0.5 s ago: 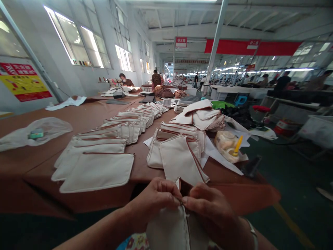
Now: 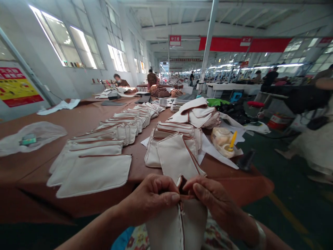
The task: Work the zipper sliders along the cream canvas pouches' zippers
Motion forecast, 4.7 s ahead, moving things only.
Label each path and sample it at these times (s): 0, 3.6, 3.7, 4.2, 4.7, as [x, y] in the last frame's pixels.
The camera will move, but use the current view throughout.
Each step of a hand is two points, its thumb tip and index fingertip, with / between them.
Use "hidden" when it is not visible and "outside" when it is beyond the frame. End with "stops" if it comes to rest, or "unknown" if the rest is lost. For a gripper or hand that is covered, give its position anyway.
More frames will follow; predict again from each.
cream canvas zipper pouch: [178, 222] [171, 184] [170, 186] [172, 211] [173, 210]
right hand: [196, 186]/[186, 196] [170, 180]/[175, 186] [170, 180]/[176, 186] [178, 179]/[184, 191] [177, 184]/[183, 192]

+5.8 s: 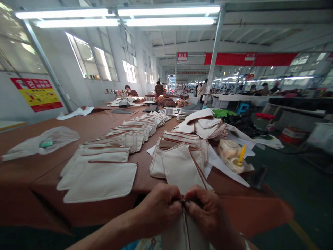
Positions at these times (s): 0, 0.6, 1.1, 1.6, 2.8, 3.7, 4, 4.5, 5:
cream canvas zipper pouch: [183, 231] [185, 241] [189, 244] [187, 236] [152, 197] [204, 119] stops
cream canvas zipper pouch: [181, 169] [181, 169] [181, 169] [181, 169] [181, 169] [182, 170] [181, 166] [184, 175] [135, 164]
cream canvas zipper pouch: hidden hidden hidden hidden hidden hidden hidden [174, 149] [184, 173]
left hand: [176, 207]/[179, 213] [195, 213]/[187, 221] [192, 214]/[183, 224] [191, 211]/[183, 219] [171, 199]/[172, 193] unknown
right hand: [187, 204]/[187, 208] [199, 220]/[196, 228] [196, 213]/[201, 228] [201, 194]/[197, 218] [176, 224]/[167, 204] [202, 177]/[201, 175] [205, 184]/[204, 187] [197, 167]/[194, 160] [190, 169]/[188, 162]

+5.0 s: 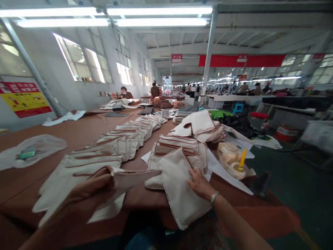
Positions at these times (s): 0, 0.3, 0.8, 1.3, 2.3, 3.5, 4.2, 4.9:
cream canvas zipper pouch: [122, 184] [154, 249] outside outside outside outside outside outside
left hand: [119, 194]/[119, 199] [149, 235]/[153, 239] [170, 238]/[170, 228] outside outside outside outside outside
right hand: [188, 180]/[187, 171] [180, 203]/[170, 187] [177, 227]/[176, 240] [179, 234]/[182, 246] outside [176, 241]/[180, 246] outside outside

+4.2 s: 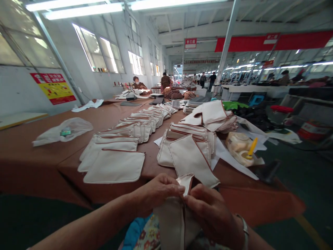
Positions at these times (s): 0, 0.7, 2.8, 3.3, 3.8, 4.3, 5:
cream canvas zipper pouch: [177, 219] [183, 223] hidden hidden [168, 179] [162, 206] [175, 197]
left hand: [185, 192]/[182, 202] [188, 202]/[180, 210] unknown
right hand: [193, 209]/[182, 204] [189, 200]/[196, 213] [187, 173]/[185, 174] [186, 165]/[196, 176] [177, 169]/[162, 168] [172, 187]/[174, 189] [185, 176]/[186, 185]

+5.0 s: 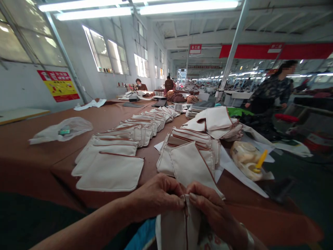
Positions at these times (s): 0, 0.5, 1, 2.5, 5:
cream canvas zipper pouch: [178, 224] [185, 225] [185, 232] outside [212, 114]
left hand: [184, 209]/[182, 210] [194, 205]/[184, 209] [186, 209]/[185, 214] [206, 228]/[196, 237] [209, 180]/[204, 184]
right hand: [190, 196]/[191, 207] [190, 200]/[192, 206] [191, 202]/[194, 208] [214, 238]/[215, 247] unknown

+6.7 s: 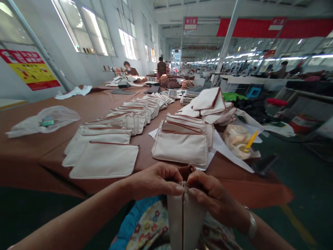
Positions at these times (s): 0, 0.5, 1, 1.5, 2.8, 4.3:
cream canvas zipper pouch: [185, 212] [188, 205] [186, 206] [185, 205] [189, 210] [189, 217]
left hand: [186, 193]/[185, 193] [192, 186]/[187, 189] [186, 188]/[188, 192] [184, 191]/[190, 197] [193, 201]/[187, 205] [179, 194]/[186, 204]
right hand: [191, 191]/[190, 193] [192, 181]/[190, 189] [194, 182]/[192, 184] [200, 184]/[192, 182] [208, 184]/[204, 189] [198, 204]/[190, 205]

